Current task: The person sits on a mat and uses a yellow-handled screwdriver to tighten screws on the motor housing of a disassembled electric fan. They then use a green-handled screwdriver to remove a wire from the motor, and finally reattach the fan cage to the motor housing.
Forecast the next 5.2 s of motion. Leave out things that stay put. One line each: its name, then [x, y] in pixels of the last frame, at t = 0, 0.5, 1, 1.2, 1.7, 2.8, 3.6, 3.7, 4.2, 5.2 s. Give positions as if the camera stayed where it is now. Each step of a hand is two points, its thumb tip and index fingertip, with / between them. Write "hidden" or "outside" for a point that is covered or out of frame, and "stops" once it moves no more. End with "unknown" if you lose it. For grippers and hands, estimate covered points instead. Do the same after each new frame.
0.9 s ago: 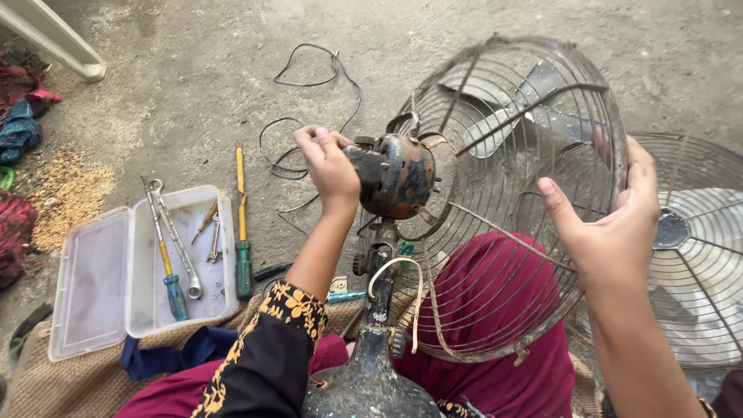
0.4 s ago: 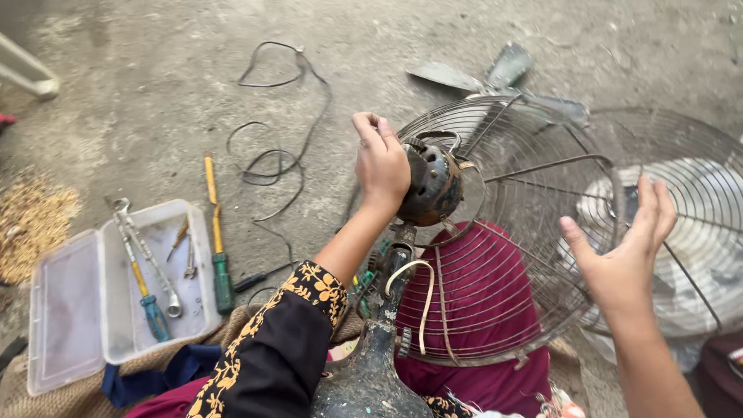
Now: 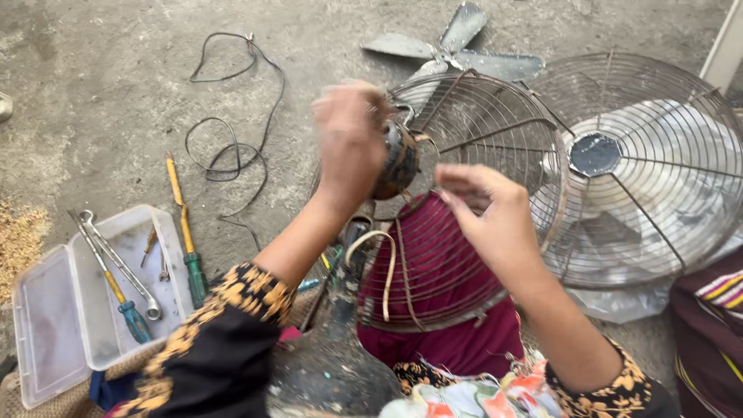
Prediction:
black fan motor with stand and base: [352, 258] [341, 263] [351, 258] [346, 259] [338, 260] [340, 259] [338, 262] [330, 263] [308, 276] [260, 331]
rusty rear wire fan cage: [459, 200] [445, 182] [457, 188] [441, 187] [421, 187] [423, 187] [422, 189] [439, 186] [406, 171] [347, 167]
left hand: [381, 111]/[381, 101] [424, 179]/[414, 181] [375, 106]/[354, 102] [369, 105]/[350, 102] [366, 108]/[347, 102] [365, 107]/[346, 103] [359, 107]/[342, 101] [349, 112]/[334, 106] [234, 123]/[236, 122] [321, 183]/[332, 159]
right hand: [445, 195]/[440, 170] [434, 206]/[434, 180] [412, 197]/[410, 190] [403, 186]/[403, 178] [391, 183]/[389, 178] [395, 176]/[396, 172] [399, 186]/[404, 180] [437, 190]/[444, 184] [425, 152]/[428, 144] [345, 174]/[335, 151]

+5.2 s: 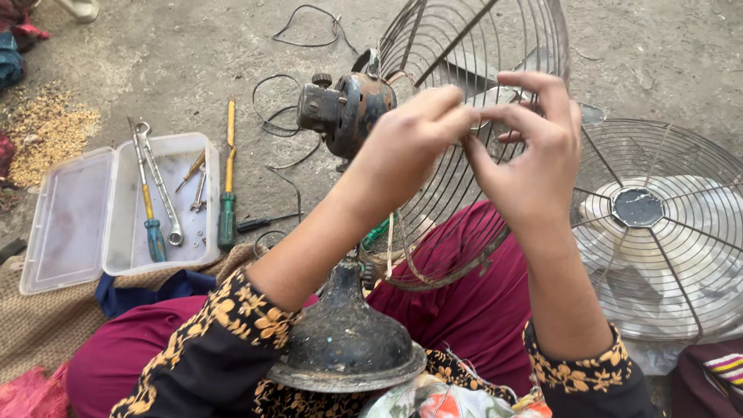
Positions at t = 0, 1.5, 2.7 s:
black fan motor with stand and base: [346, 250] [343, 222] [348, 267]
rusty rear wire fan cage: [476, 128] [512, 115] [506, 195]
left hand: [446, 136]/[471, 114] [261, 43]/[281, 55] [312, 89]/[309, 99]
right hand: [471, 134]/[476, 108] [611, 68]/outside [598, 131]/[589, 78]

